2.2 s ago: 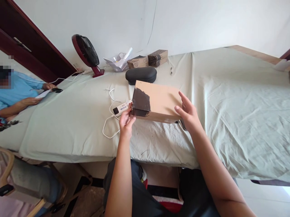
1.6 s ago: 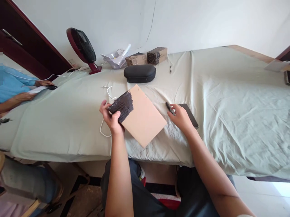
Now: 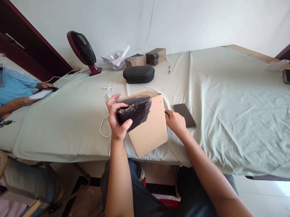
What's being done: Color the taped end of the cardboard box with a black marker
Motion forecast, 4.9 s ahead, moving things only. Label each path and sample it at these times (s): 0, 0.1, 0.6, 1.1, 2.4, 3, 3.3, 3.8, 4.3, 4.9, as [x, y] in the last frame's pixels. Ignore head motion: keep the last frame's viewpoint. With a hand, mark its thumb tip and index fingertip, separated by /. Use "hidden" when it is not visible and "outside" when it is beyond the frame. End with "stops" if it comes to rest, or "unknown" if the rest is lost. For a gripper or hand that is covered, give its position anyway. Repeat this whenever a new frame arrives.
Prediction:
cardboard box with blackened taped corner: [144, 123] [144, 123] [145, 123] [145, 122] [153, 118] [155, 118] [151, 117] [151, 115] [154, 111] [169, 113]
black marker pen: [169, 115] [168, 115] [168, 115] [168, 118] [178, 135] [181, 141] [190, 139] [184, 146] [184, 147] [202, 148]
left hand: [133, 121]/[127, 108] [134, 121]/[128, 108] [133, 121]/[128, 107] [134, 120]/[128, 107] [145, 119]/[137, 97] [142, 110]/[139, 96] [140, 106]/[136, 97] [138, 106]/[139, 102] [146, 114]/[144, 101] [160, 120]/[162, 107]
right hand: [166, 114]/[164, 117] [166, 114]/[164, 117] [163, 113]/[159, 114] [171, 121]/[164, 108] [160, 127]/[163, 128] [161, 135]/[164, 135] [167, 131]/[170, 130] [167, 128]/[168, 131] [164, 126]/[165, 129] [177, 123]/[180, 125]

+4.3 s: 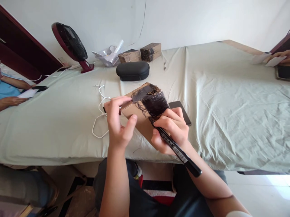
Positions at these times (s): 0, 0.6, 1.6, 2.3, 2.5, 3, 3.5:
cardboard box with blackened taped corner: [145, 111] [160, 113] [147, 123] [150, 127] [150, 127] [151, 128] [153, 129]
black marker pen: [176, 148] [195, 150] [189, 139] [210, 133] [211, 129] [224, 135] [244, 119]
left hand: [136, 114]/[133, 100] [151, 120]/[153, 106] [164, 150]/[125, 132] [169, 169]/[123, 137] [166, 168]/[124, 138] unknown
right hand: [156, 127]/[156, 131] [168, 124]/[170, 127] [160, 128]/[159, 130] [171, 120]/[174, 125] [172, 121]/[174, 124] [177, 122]/[181, 127] [192, 118]/[199, 130]

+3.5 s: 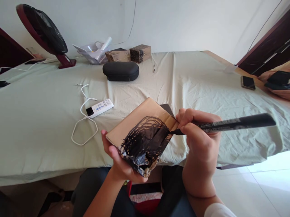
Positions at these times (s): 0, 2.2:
cardboard box with blackened taped corner: [142, 134] [125, 128]
black marker pen: [223, 125] [158, 109]
left hand: [155, 174]/[108, 149] [111, 108]/[123, 111]
right hand: [179, 124]/[185, 135] [157, 112]/[157, 106]

